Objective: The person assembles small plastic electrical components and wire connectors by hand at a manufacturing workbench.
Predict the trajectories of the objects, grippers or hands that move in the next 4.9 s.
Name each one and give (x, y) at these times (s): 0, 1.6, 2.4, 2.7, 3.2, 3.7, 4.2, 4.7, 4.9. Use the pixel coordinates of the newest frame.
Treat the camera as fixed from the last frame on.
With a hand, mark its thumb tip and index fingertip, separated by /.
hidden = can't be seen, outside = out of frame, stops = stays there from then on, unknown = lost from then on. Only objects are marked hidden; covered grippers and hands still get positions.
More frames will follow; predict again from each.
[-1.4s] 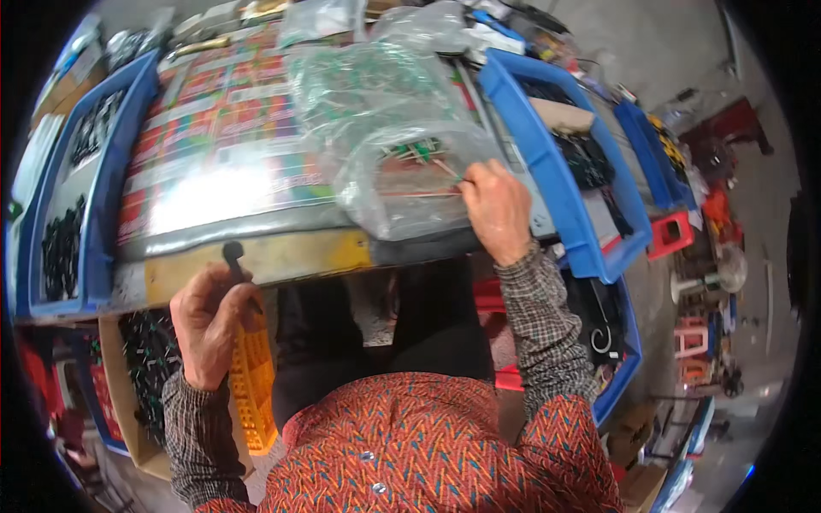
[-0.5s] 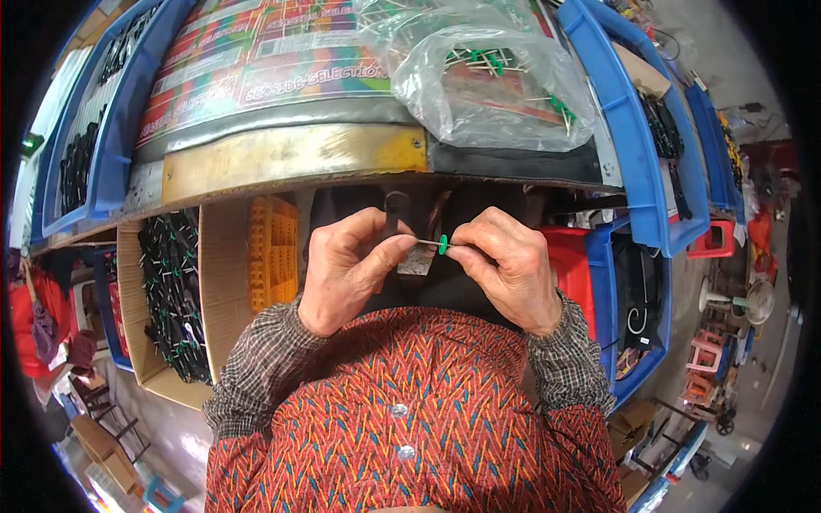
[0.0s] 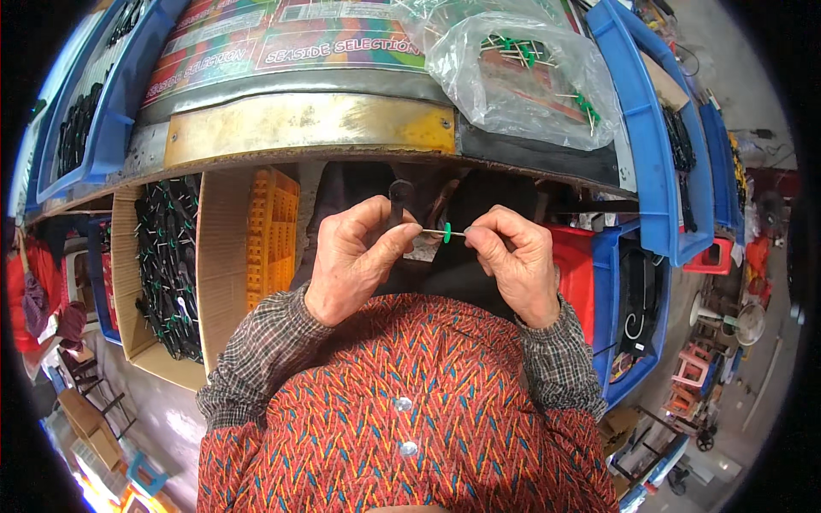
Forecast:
black plastic arm with round end: (396, 213) (396, 215) (401, 213) (400, 219) (380, 232) (351, 246) (341, 253) (343, 257) (347, 258)
metal pin with green disc: (446, 232) (442, 235) (447, 234) (455, 242) (445, 251) (406, 261) (387, 266) stops
left hand: (413, 229)/(403, 235) (406, 231)/(403, 235) (410, 232)/(407, 236) (413, 239)/(413, 240) (383, 253)/(381, 239) (351, 257)/(357, 241) (339, 265)/(352, 250) (347, 270)/(351, 252) (350, 271)/(353, 254)
right hand: (467, 235)/(472, 242) (458, 238)/(462, 238) (453, 246)/(458, 226) (446, 260)/(452, 236) (433, 263)/(443, 247) (398, 279)/(411, 254) (380, 286)/(390, 259) (376, 285)/(387, 259) (378, 283)/(389, 266)

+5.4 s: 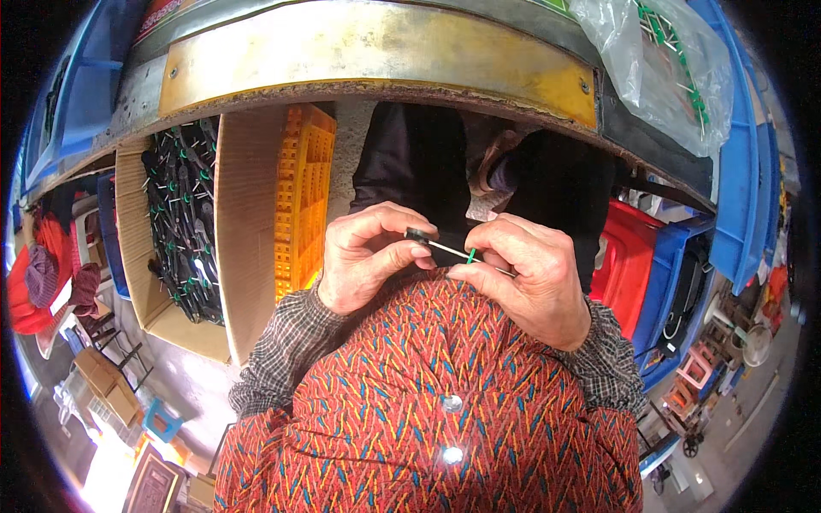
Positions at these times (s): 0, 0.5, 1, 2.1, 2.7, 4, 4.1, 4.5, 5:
black plastic arm with round end: (419, 239) (403, 232) (408, 229) (432, 231) (437, 230) (441, 224) (441, 226) (437, 221) (436, 223)
metal pin with green disc: (471, 256) (463, 258) (462, 253) (467, 250) (470, 245) (472, 244) (471, 245) (470, 238) (468, 239)
left hand: (423, 249)/(429, 234) (399, 245)/(414, 224) (410, 249)/(420, 226) (423, 244)/(425, 231) (426, 242)/(431, 229) (432, 240)/(432, 229) (431, 241)/(430, 231) (430, 238)/(430, 226) (427, 237)/(429, 224)
right hand: (462, 272)/(480, 254) (452, 279)/(473, 255) (451, 276)/(470, 250) (459, 265)/(479, 244) (466, 260)/(480, 237) (469, 253)/(478, 234) (468, 251)/(475, 234) (460, 263)/(474, 231) (457, 255)/(466, 245)

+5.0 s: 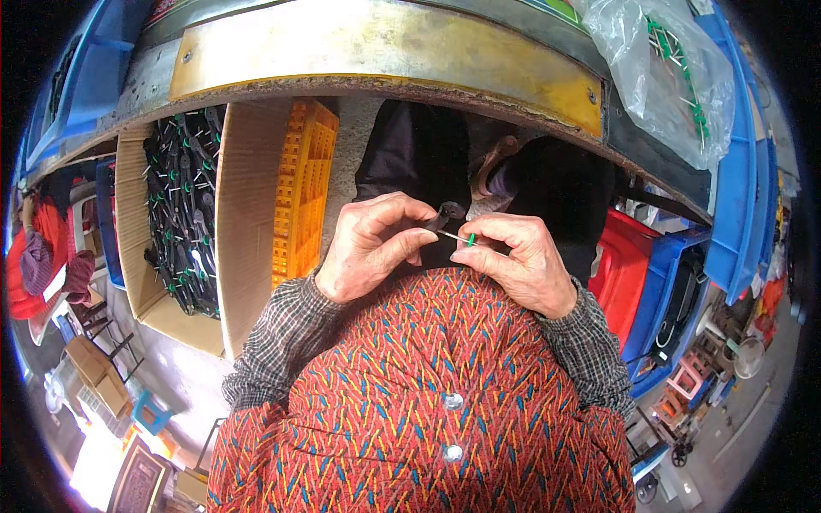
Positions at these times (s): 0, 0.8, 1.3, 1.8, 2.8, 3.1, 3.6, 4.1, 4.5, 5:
black plastic arm with round end: (437, 223) (436, 222) (433, 219) (431, 223) (434, 225) (436, 225) (439, 227) (439, 225) (441, 227) (457, 234)
metal pin with green disc: (470, 240) (470, 238) (456, 233) (453, 236) (469, 237) (467, 241) (470, 237) (467, 242) (467, 245) (481, 246)
left hand: (428, 237)/(431, 224) (427, 235)/(429, 221) (426, 233)/(428, 220) (422, 237)/(428, 226) (423, 233)/(428, 224) (425, 234)/(429, 223) (428, 235)/(431, 223) (428, 237)/(432, 226) (433, 245)/(429, 230) (450, 250)/(442, 229)
right hand: (458, 256)/(467, 246) (457, 252)/(470, 235) (463, 231)/(466, 261) (458, 240)/(464, 261) (454, 255)/(463, 253) (453, 253)/(467, 238) (457, 251)/(465, 257) (455, 258)/(470, 238) (455, 260)/(471, 237) (468, 263)/(476, 239)

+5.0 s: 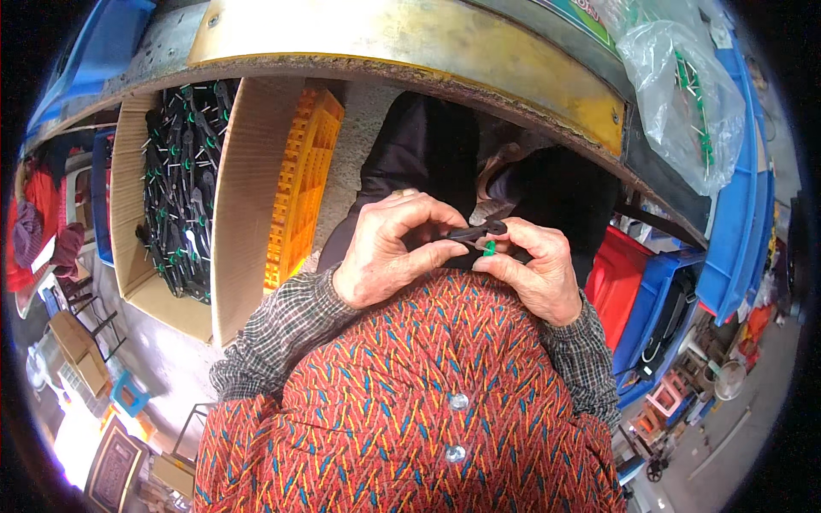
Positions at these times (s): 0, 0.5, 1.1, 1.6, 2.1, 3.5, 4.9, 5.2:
black plastic arm with round end: (467, 235) (476, 247) (473, 238) (473, 236) (473, 238) hidden (519, 245) (521, 245)
metal pin with green disc: (489, 249) (497, 250) (496, 238) (496, 234) (497, 238) (500, 233) (536, 250) (536, 249)
left hand: (458, 251)/(452, 229) (473, 259)/(466, 240) (472, 250)/(464, 226) stops
right hand: (475, 265)/(485, 242) (483, 269)/(489, 242) (486, 256)/(491, 229) (489, 250)/(487, 232) (501, 242)/(500, 235) (505, 237)/(502, 233) (735, 269)/(736, 263) (741, 267)/(742, 264)

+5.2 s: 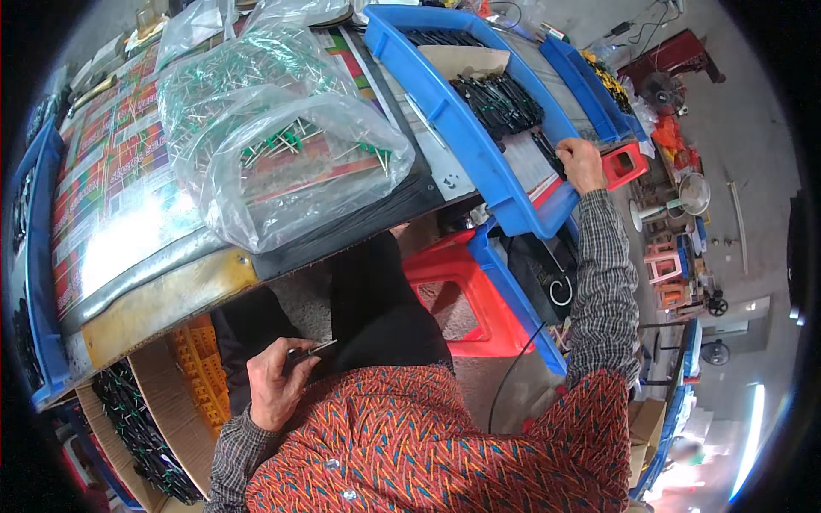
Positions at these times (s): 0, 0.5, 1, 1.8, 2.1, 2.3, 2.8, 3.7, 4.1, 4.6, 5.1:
black plastic arm with round end: (298, 357) (304, 351) (305, 349) (300, 353) (297, 359) (285, 361) (274, 358) (271, 357) (277, 346) stops
metal pin with green disc: (312, 350) (317, 345) (318, 345) (313, 350) (310, 355) (302, 358) (295, 356) (292, 356) (297, 345) stops
black plastic arm with round end: (549, 154) (548, 152) (545, 157) (536, 157) (531, 160) (529, 159) (382, 279) (298, 318) (286, 322) stops
left hand: (313, 360)/(305, 348) (321, 355)/(312, 343) (323, 353)/(312, 341) (316, 359)/(307, 346) (312, 363)/(304, 350) (305, 366)/(296, 354) (299, 362)/(293, 352) (297, 364)/(293, 352) (300, 351)/(301, 343) stops
right hand: (561, 149)/(562, 145) (555, 161)/(560, 152) (549, 172)/(555, 160) (534, 167)/(530, 169) (535, 163)/(532, 160) (536, 152)/(533, 147) (425, 271)/(423, 264) (350, 320)/(338, 309) (336, 324)/(327, 316) (332, 327)/(324, 321) (329, 328)/(323, 322)

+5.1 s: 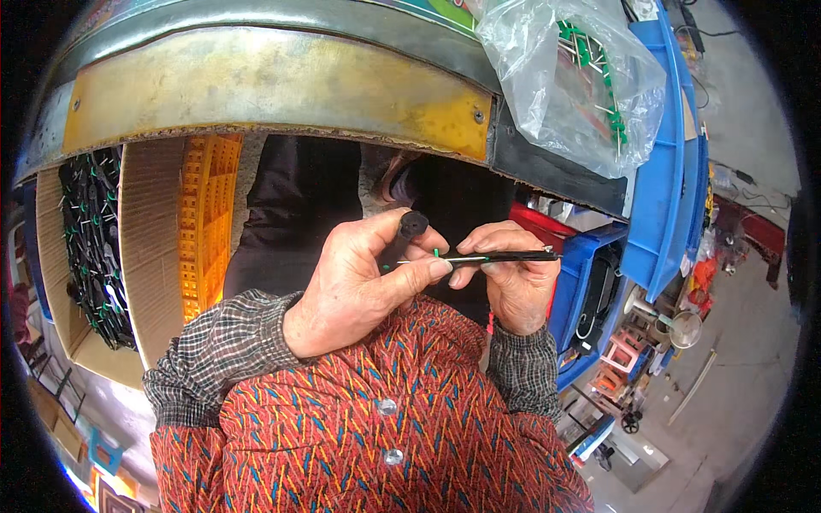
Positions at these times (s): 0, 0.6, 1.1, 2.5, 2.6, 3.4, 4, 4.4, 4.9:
black plastic arm with round end: (400, 241) (405, 245) hidden (394, 251) (394, 247) (369, 217) (370, 211) (385, 223) (364, 237)
metal pin with green disc: (436, 254) (432, 259) (450, 261) (408, 252) (406, 250) (404, 228) (403, 226) (418, 233) (421, 235)
black plastic arm with round end: (498, 256) (486, 259) (470, 240) (455, 258) (455, 256) (442, 228) (430, 205) (442, 202) (447, 201)
left hand: (444, 268)/(440, 251) (437, 274)/(434, 250) (414, 284)/(431, 264) (404, 269)/(412, 250) (404, 265)/(409, 245) (405, 242)/(410, 214) (391, 230)/(409, 199) (409, 235)/(427, 204) (409, 247)/(425, 176)
right hand: (488, 264)/(476, 249) (476, 261)/(475, 246) (466, 261)/(458, 255) (460, 253)/(437, 237) (459, 251)/(436, 235) (442, 233)/(435, 226) (436, 223)/(431, 219) (375, 290)/(467, 178) (397, 268)/(462, 183)

